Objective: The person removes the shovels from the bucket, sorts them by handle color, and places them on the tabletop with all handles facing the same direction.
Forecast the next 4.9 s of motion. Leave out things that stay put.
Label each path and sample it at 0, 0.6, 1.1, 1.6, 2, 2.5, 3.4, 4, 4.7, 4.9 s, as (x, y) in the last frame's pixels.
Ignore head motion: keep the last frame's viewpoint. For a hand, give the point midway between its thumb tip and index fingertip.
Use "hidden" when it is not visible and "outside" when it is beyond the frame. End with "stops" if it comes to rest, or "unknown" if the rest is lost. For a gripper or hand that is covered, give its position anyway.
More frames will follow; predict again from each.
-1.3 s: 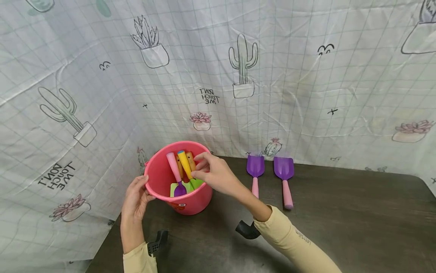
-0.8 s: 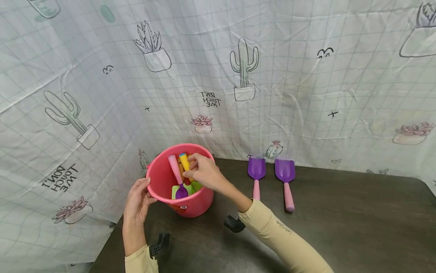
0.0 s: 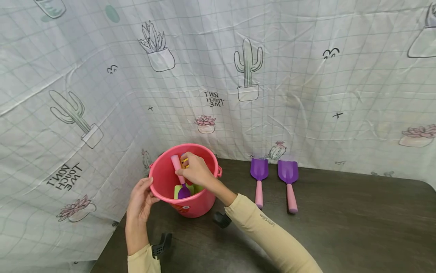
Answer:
purple shovel with pink handle: (182, 180) (181, 180) (182, 180) (181, 180) (181, 181) (182, 181) (182, 181) (185, 178) (191, 167) (192, 160)
right hand: (187, 165) (183, 164) (183, 160) (180, 164) (180, 166) (185, 169) (186, 171) (194, 165) (211, 153) (215, 151)

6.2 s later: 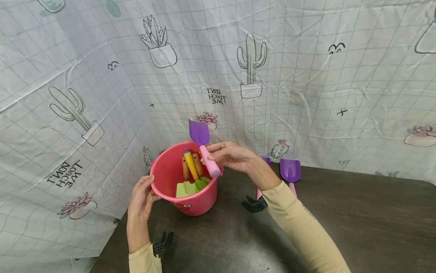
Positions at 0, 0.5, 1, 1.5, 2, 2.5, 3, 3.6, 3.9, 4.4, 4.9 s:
purple shovel with pink handle: (204, 149) (213, 151) (223, 148) (240, 146) (272, 147) (292, 149) (300, 151) (309, 155) (311, 156) (319, 159) (326, 163)
right hand: (213, 153) (223, 155) (233, 153) (249, 151) (281, 151) (302, 154) (310, 156) (319, 160) (323, 161) (330, 165) (335, 169)

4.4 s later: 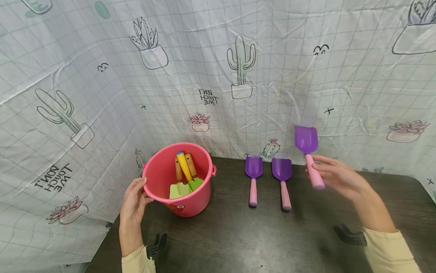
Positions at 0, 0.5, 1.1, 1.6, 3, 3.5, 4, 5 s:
purple shovel with pink handle: (309, 157) hidden hidden (326, 170) (318, 183) (316, 185) (315, 186) (312, 191)
right hand: (319, 162) (324, 166) (330, 173) (330, 179) (327, 188) (326, 190) stops

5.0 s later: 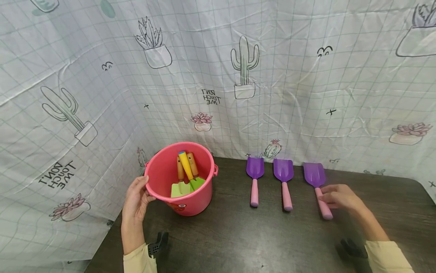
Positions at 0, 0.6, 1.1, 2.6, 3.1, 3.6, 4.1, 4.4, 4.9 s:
right hand: (327, 193) (330, 187) (326, 175) (307, 163) (297, 159) (285, 153) (269, 153) (263, 153) (253, 153)

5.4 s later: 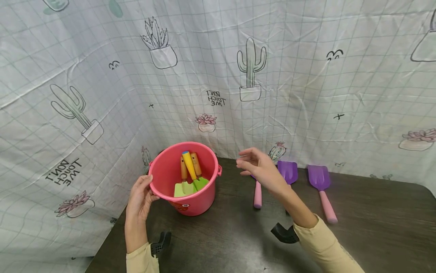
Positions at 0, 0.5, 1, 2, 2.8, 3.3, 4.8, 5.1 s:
right hand: (246, 158) (229, 162) (222, 162) (209, 159) (199, 156) (197, 155) (194, 164) (195, 165)

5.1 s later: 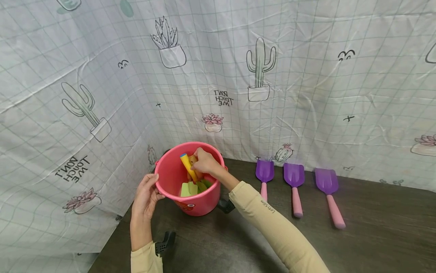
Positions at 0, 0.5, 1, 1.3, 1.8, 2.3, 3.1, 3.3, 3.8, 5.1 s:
green trowel with wooden handle: (204, 177) (202, 178) (201, 177) (201, 177) (202, 170) (207, 165) (215, 155) (215, 155) (217, 157) (224, 166)
right hand: (201, 164) (200, 166) (204, 168) (205, 166) (206, 159) (212, 152) (228, 145) (230, 145) (234, 147) (238, 171)

